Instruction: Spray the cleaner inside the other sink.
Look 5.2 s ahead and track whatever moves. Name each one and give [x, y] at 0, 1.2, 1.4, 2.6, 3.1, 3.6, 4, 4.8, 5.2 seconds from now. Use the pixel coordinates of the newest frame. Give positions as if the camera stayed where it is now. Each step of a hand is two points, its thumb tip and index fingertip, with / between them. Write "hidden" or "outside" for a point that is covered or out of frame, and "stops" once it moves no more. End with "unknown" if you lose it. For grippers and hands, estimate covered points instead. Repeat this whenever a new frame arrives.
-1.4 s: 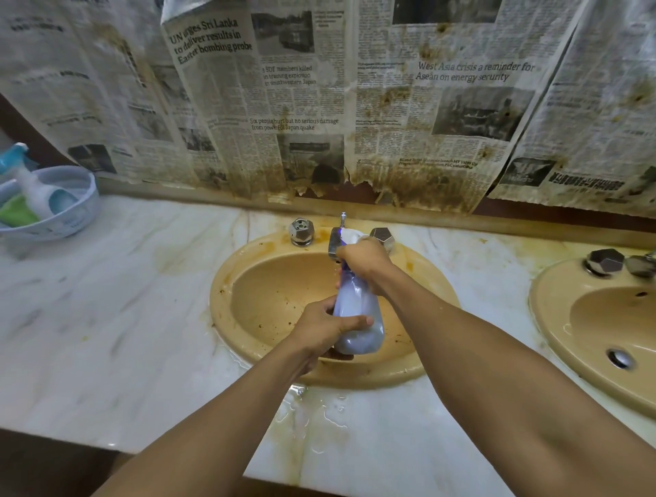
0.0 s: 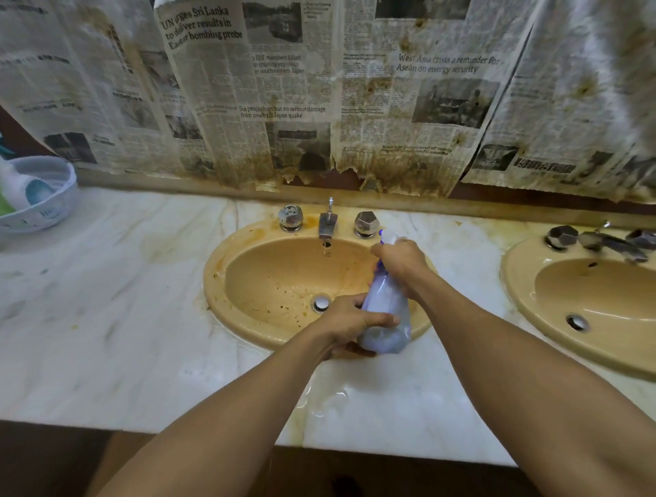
purple spray bottle with white trigger head: [386, 297] [349, 403] [351, 412] [439, 387] [424, 331] [390, 282] [367, 288] [355, 291] [363, 294]
left hand: [401, 323]/[392, 310] [374, 440]/[361, 426] [375, 457]/[360, 434] [482, 422]/[459, 406] [329, 368]/[330, 347] [260, 294]/[248, 272] [248, 285]/[240, 260] [251, 286]/[239, 259] [247, 290]/[241, 262]
right hand: [372, 254]/[374, 263] [317, 362]/[319, 365] [320, 368]/[323, 368] [401, 355]/[404, 358] [379, 329]/[377, 320] [352, 298]/[350, 298] [328, 301]/[326, 297] [310, 297]/[317, 290] [316, 304]/[322, 294]

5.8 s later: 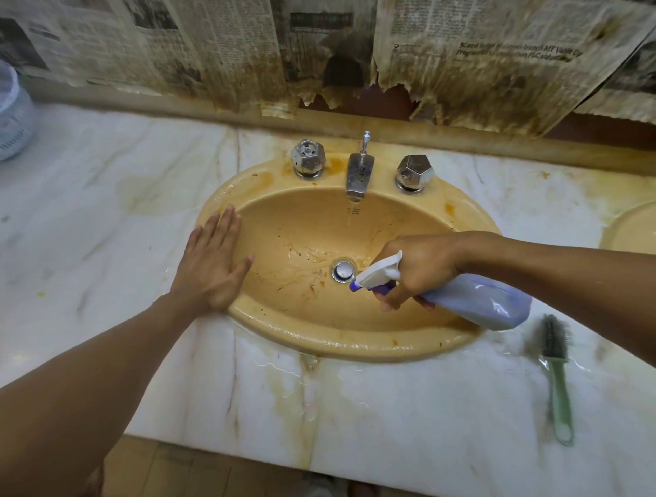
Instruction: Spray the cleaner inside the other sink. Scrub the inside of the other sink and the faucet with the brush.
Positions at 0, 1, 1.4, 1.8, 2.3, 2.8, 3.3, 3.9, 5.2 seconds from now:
purple spray bottle with white trigger head: [461, 293] [590, 289] [645, 324] [627, 277] [599, 241] [596, 252] stops
green scrub brush: [557, 375] [557, 375] [557, 375] [557, 375] [557, 375] [562, 370] [421, 285] [327, 238] [302, 281]
left hand: [249, 254]/[235, 212] [250, 255]/[236, 214] [257, 261]/[239, 223] [336, 273]/[324, 238] [426, 306]/[406, 285] [443, 314]/[448, 294] [329, 295]/[339, 281] [259, 263]/[265, 269] [256, 267]/[265, 276]
right hand: [383, 306]/[388, 298] [503, 293]/[506, 276] [584, 264]/[598, 261] outside [655, 197]/outside [554, 382]/[560, 382] [427, 293]/[427, 277] [340, 247]/[338, 247] [313, 285]/[311, 281]

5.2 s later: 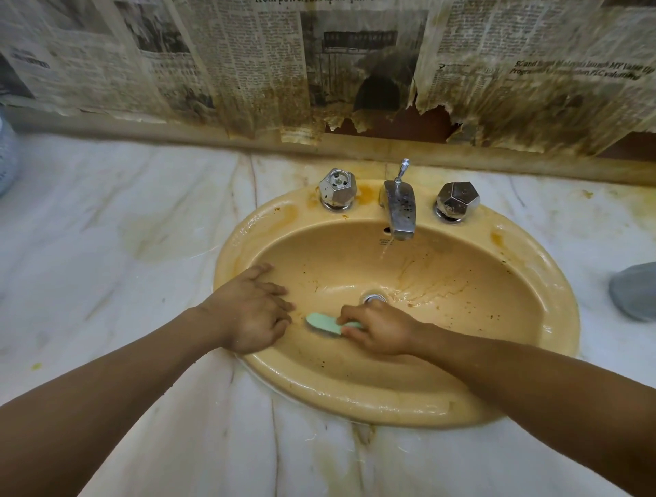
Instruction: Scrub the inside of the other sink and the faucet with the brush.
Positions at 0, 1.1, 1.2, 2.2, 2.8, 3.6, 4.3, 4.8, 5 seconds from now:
green scrub brush: [336, 326] [402, 319] [392, 301] [338, 319] [324, 305] [301, 342] [366, 362] [309, 347] [357, 355]
left hand: [289, 317]/[294, 321] [316, 341]/[325, 321] [319, 340]/[327, 322] [276, 315]/[293, 295] [282, 284]/[272, 228] [281, 259]/[285, 219] [288, 262]/[290, 218] [279, 252]/[289, 219] [280, 250]/[289, 218]
right hand: [347, 328]/[344, 322] [412, 318]/[412, 321] [403, 307]/[401, 308] [346, 319]/[348, 318] [329, 310]/[329, 304] [312, 348]/[316, 350] [382, 356]/[385, 361] [327, 351]/[330, 354] [374, 343]/[373, 351]

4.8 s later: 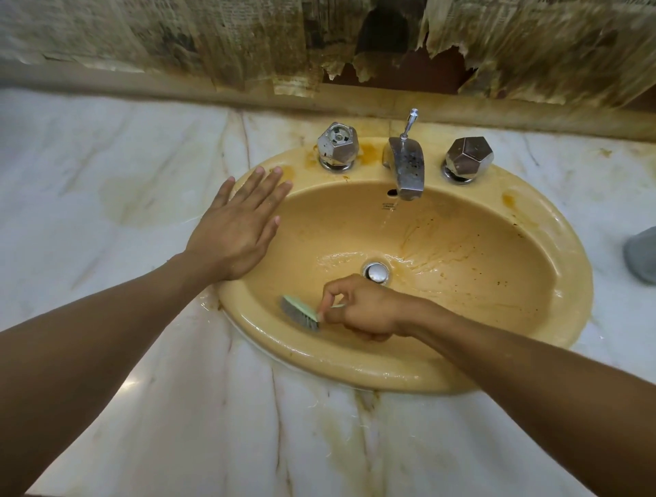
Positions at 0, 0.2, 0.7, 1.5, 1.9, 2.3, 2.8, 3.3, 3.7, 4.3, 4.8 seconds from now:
green scrub brush: [310, 315] [359, 322] [292, 290] [398, 344] [489, 336] [525, 310] [502, 294] [524, 304] [505, 324] [478, 294] [447, 272]
left hand: [275, 216]/[285, 180] [276, 214]/[285, 179] [280, 214]/[287, 178] [286, 263]/[254, 211] [289, 256]/[259, 201] [282, 252]/[265, 200] [274, 241]/[265, 192] [266, 240]/[267, 185] [261, 239]/[273, 185] [262, 237]/[276, 183] [262, 236]/[278, 182]
right hand: [328, 318]/[331, 321] [377, 310]/[376, 319] [304, 299]/[306, 304] [415, 345]/[416, 348] [511, 339]/[517, 341] [537, 315]/[541, 313] [511, 285]/[522, 282] [548, 302]/[552, 300] [535, 315]/[549, 315] [483, 294]/[498, 287] [466, 275]/[461, 270]

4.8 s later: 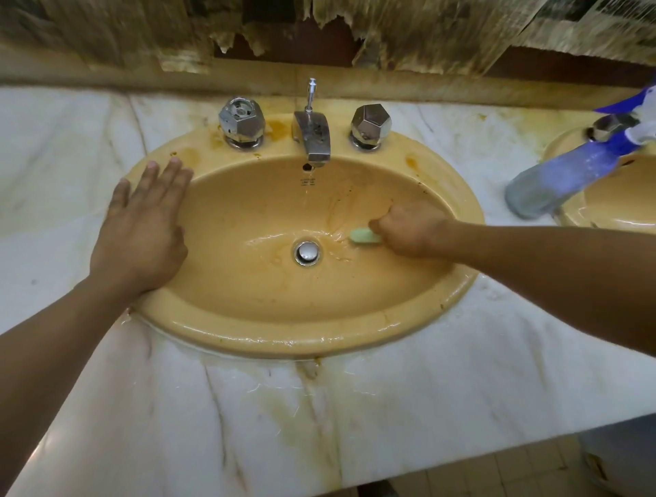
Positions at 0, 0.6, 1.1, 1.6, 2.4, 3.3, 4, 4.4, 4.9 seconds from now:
green scrub brush: [370, 237] [353, 227] [286, 254] [310, 263] [226, 221] [394, 214] [346, 229] [384, 199] [387, 192]
left hand: [174, 227]/[181, 165] [175, 226]/[181, 165] [177, 225]/[183, 162] [181, 225]/[188, 159] [178, 218]/[192, 159] [205, 232]/[195, 160] [204, 229]/[196, 161] [211, 225]/[196, 159] [213, 224]/[196, 159]
right hand: [387, 236]/[383, 233] [366, 228]/[364, 225] [297, 259]/[294, 254] [323, 261]/[319, 257] [262, 225]/[241, 208] [406, 224]/[389, 213] [359, 225]/[345, 220] [396, 200]/[388, 195] [404, 194]/[395, 189]

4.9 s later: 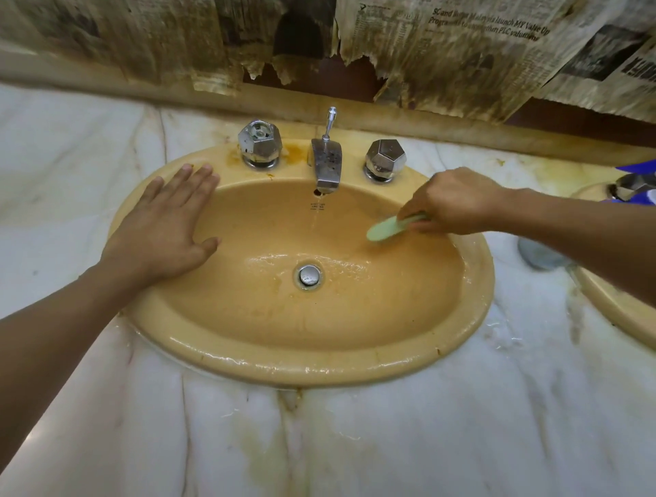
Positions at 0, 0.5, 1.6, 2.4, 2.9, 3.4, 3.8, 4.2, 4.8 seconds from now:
green scrub brush: [395, 225] [377, 227] [354, 227] [394, 236] [411, 287] [369, 261] [358, 261] [346, 259] [371, 252]
left hand: [217, 238]/[211, 173] [211, 243]/[212, 172] [206, 253]/[215, 177] [209, 254]/[216, 172] [209, 251]/[217, 173] [212, 252]/[216, 175] [216, 236]/[220, 204] [354, 255]/[351, 271] [363, 254]/[350, 248]
right hand: [412, 230]/[403, 224] [391, 226]/[384, 223] [373, 220]/[380, 219] [404, 232]/[402, 228] [428, 285]/[420, 283] [384, 262]/[383, 263] [374, 264]/[372, 269] [350, 281]/[339, 278] [445, 288]/[419, 270]

